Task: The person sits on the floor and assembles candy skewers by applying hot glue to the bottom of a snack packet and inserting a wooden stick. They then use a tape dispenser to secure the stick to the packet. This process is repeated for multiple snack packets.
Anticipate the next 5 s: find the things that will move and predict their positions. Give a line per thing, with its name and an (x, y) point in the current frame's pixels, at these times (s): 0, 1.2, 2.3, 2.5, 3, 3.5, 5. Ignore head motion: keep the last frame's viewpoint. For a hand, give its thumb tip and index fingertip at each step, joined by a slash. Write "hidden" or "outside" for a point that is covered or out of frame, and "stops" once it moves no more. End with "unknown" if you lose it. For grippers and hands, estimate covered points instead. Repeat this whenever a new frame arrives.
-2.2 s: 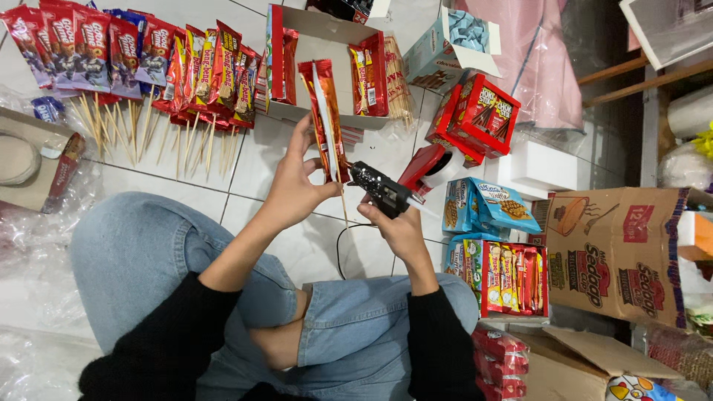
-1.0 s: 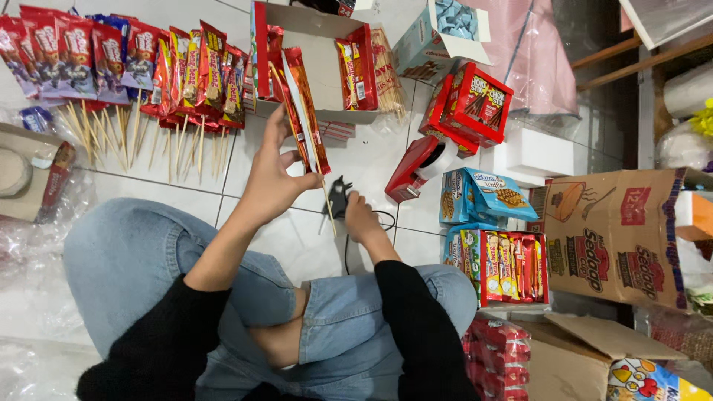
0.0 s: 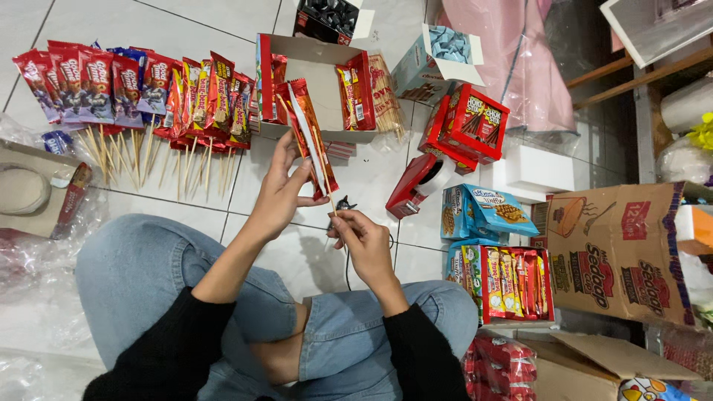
red and yellow snack packet: (308, 139) (299, 144) (369, 207) (370, 209) (323, 172) (311, 168) (326, 174)
wooden skewer: (321, 173) (312, 178) (333, 241) (334, 241) (339, 215) (334, 211) (334, 230)
left hand: (307, 163)/(294, 129) (305, 156)/(297, 139) (363, 229)/(360, 216) (368, 235)/(369, 225) (336, 183)/(335, 174) (327, 177)/(327, 169) (335, 190)/(328, 169)
right hand: (334, 221)/(330, 216) (330, 225)/(332, 225) (374, 200)/(390, 201) (394, 195)/(395, 198) (325, 231)/(360, 203) (338, 209)/(345, 211) (416, 203)/(416, 205)

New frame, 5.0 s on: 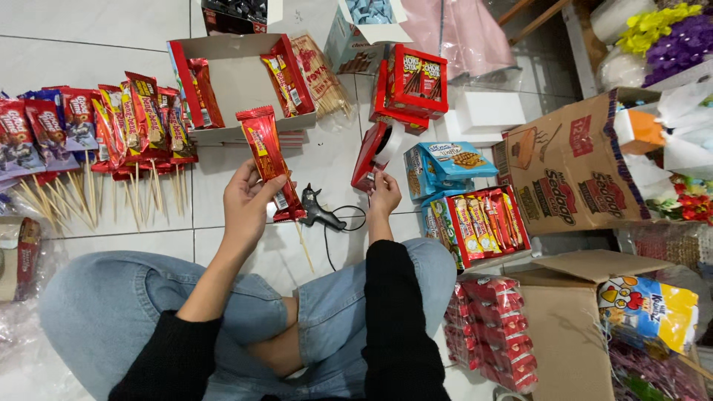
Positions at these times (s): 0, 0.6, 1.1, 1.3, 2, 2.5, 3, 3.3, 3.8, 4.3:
red and yellow snack packet: (271, 164) (270, 162) (271, 163) (270, 161) (311, 197) (310, 200) (321, 209) (317, 203) (314, 190) (304, 183)
wooden skewer: (293, 215) (292, 212) (293, 213) (292, 212) (295, 250) (293, 253) (298, 259) (295, 256) (299, 243) (294, 236)
left hand: (283, 177)/(272, 158) (282, 176)/(271, 157) (285, 176)/(273, 157) (283, 174)/(270, 155) (316, 215)/(314, 190) (315, 219)/(315, 195) (325, 227)/(327, 201) (320, 218)/(323, 196) (317, 209)/(294, 157) (307, 201)/(288, 170)
right hand: (378, 172)/(379, 174) (378, 177)/(371, 182) (367, 184)/(369, 185) (373, 195)/(377, 195) (322, 186)/(322, 180) (320, 187)/(320, 183) (332, 171)/(366, 131) (319, 184)/(352, 128) (331, 177)/(355, 136) (378, 164)/(392, 165)

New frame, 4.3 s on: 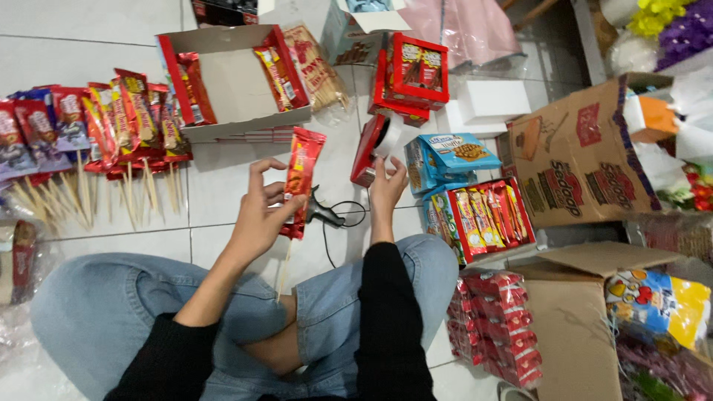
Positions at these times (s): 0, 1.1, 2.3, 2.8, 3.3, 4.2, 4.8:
red and yellow snack packet: (300, 182) (306, 184) (315, 197) (312, 199) (315, 203) (301, 176) (290, 163)
wooden skewer: (291, 236) (298, 237) (304, 254) (300, 257) (298, 262) (301, 237) (304, 223)
left hand: (303, 200)/(282, 168) (310, 199)/(298, 176) (318, 226)/(320, 182) (317, 225)/(317, 183) (317, 228)/(320, 183) (309, 202)/(300, 180) (308, 214)/(291, 159)
right hand: (379, 158)/(394, 159) (374, 181)/(376, 183) (317, 208)/(316, 204) (309, 210)/(308, 197) (313, 218)/(371, 138) (387, 165)/(391, 167) (377, 170)/(375, 173)

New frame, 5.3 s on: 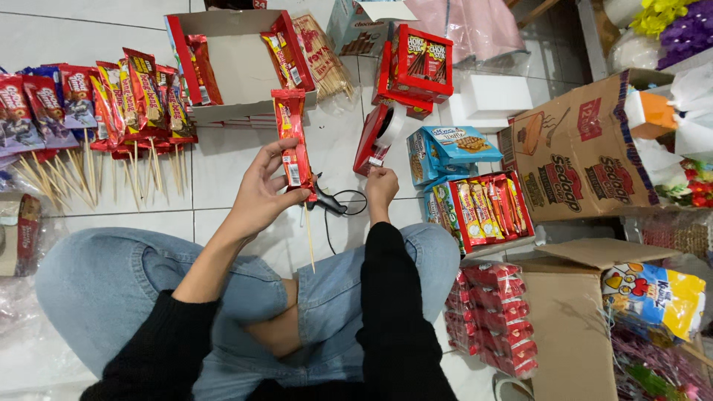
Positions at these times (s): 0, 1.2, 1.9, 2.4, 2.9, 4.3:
red and yellow snack packet: (294, 146) (314, 167) (303, 150) (301, 147) (304, 146) (91, 116)
wooden skewer: (306, 206) (311, 225) (310, 206) (311, 202) (311, 201) hidden
left hand: (309, 194)/(293, 141) (320, 210)/(317, 158) (314, 199)/(306, 145) (316, 195)/(304, 145) (314, 197)/(308, 150) (87, 139)/(88, 133)
right hand: (374, 169)/(375, 173) (315, 194)/(311, 192) (309, 184)/(308, 166) (306, 175)/(336, 126) (299, 170)/(341, 127) (291, 177)/(295, 159)

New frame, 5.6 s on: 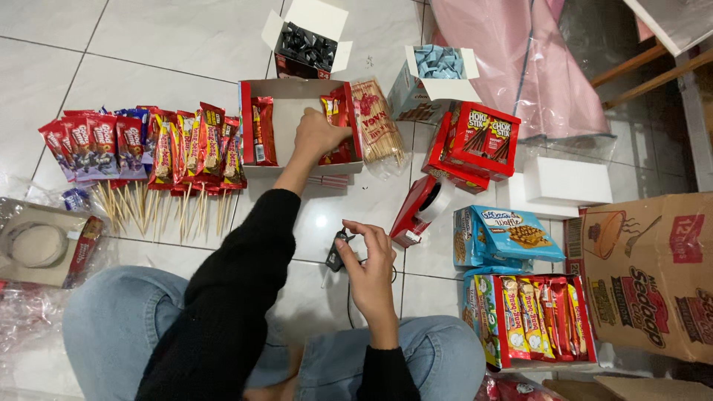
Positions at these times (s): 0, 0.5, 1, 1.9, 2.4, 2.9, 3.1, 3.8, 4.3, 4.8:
red and yellow snack packet: (332, 125) (303, 116) (297, 200) (288, 221) (291, 231) (288, 239) (278, 240) (292, 244) (325, 225) (269, 215)
left hand: (356, 133)/(319, 120) (326, 127)/(319, 120) (294, 222)/(273, 200) (286, 220)/(293, 203) (303, 231)/(280, 211) (299, 234)/(280, 213) (287, 233)/(266, 211) (288, 232)/(260, 225) (282, 239)/(264, 202) (287, 225)/(282, 210)
right hand: (338, 243)/(344, 225) (341, 244)/(350, 226) (350, 251)/(341, 224) (288, 254)/(314, 227) (307, 248)/(303, 239) (300, 248)/(301, 241) (280, 260)/(286, 252) (318, 241)/(321, 243) (353, 235)/(356, 236) (307, 252)/(299, 240)

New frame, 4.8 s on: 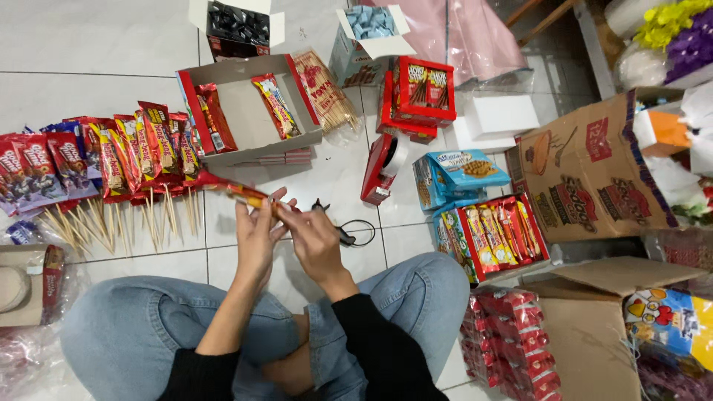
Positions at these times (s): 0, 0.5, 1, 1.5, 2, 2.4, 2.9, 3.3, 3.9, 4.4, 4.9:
black hot glue gun: (334, 228) (334, 228) (334, 228) (334, 228) (334, 228) (334, 228) (323, 223) (330, 190) (323, 191) (324, 191) (325, 197)
red and yellow snack packet: (245, 195) (265, 186) (266, 188) (251, 179) (245, 174) (252, 176) (264, 178) (262, 180) (283, 187) stops
wooden skewer: hidden hidden hidden (349, 175) (294, 228) (288, 230) (291, 230) (288, 236) stops
left hand: (264, 201)/(255, 191) (278, 203)/(271, 185) (282, 207)/(270, 193) (260, 197)/(242, 174) (271, 203)/(236, 169) (275, 204)/(253, 177) (288, 212)/(266, 179) (285, 214)/(264, 179) (296, 223)/(281, 184) stops
right hand: (290, 221)/(280, 211) (352, 128)/(352, 123) (361, 126)/(360, 128) (363, 200)/(363, 205) (315, 260)/(316, 260) (305, 269)/(306, 267) (344, 247)/(341, 222) (332, 217)/(340, 194) (322, 221)/(333, 232) (324, 219)/(329, 229) (328, 224)/(334, 230)

